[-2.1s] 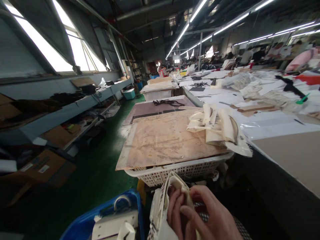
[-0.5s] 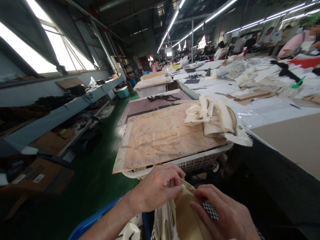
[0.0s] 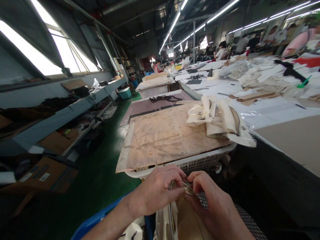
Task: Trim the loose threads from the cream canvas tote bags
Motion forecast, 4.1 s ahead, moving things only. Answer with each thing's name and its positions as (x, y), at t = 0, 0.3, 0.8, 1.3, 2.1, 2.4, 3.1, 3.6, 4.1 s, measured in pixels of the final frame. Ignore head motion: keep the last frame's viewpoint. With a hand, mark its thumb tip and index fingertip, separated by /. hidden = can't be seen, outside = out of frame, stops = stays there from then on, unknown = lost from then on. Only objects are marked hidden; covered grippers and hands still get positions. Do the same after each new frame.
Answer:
cream canvas tote bag: (180, 217) (179, 217) (180, 217) (184, 217) (184, 213) (184, 212) (182, 215) (188, 211) (188, 215)
left hand: (183, 190)/(183, 193) (180, 189)/(180, 195) (185, 191)/(184, 194) (184, 192)/(184, 197) (182, 186)/(184, 192) (182, 185)/(181, 189) (185, 187)/(184, 184) (184, 188)/(189, 179) (180, 214)/(185, 185)
right hand: (191, 193)/(196, 197) (188, 191)/(188, 191) (187, 194)/(187, 194) (192, 187)/(188, 193) (192, 187)/(186, 190) (193, 187)/(186, 191) (187, 193)/(187, 193) (188, 185)/(189, 192) (190, 186)/(187, 195)

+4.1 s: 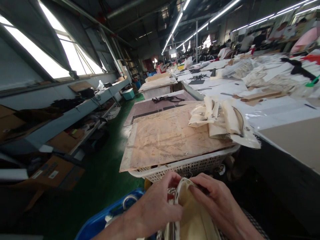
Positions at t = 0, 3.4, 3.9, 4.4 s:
cream canvas tote bag: (190, 215) outside outside outside
right hand: (191, 186)/(189, 195) (184, 207)/(175, 199) (181, 214)/(177, 210) (184, 209)/(181, 211)

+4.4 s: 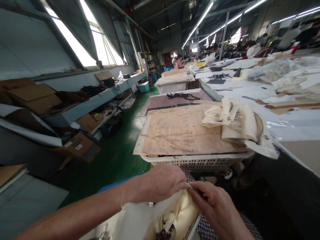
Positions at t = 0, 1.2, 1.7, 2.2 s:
cream canvas tote bag: (155, 217) (191, 220) (187, 216) (194, 227)
left hand: (184, 186)/(176, 189) (169, 195)/(174, 173) (178, 197)/(177, 193) (183, 192)/(184, 195)
right hand: (189, 189)/(185, 191) (165, 185)/(160, 189) unknown

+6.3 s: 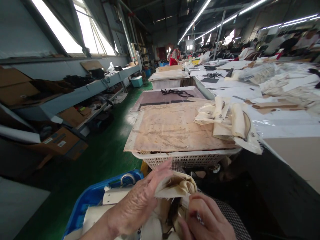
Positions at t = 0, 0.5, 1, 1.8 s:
cream canvas tote bag: (167, 207) (176, 210) (168, 206) (172, 209)
left hand: (153, 199)/(174, 175) (170, 201)/(175, 211) (151, 204)/(168, 203) (156, 207)/(175, 203)

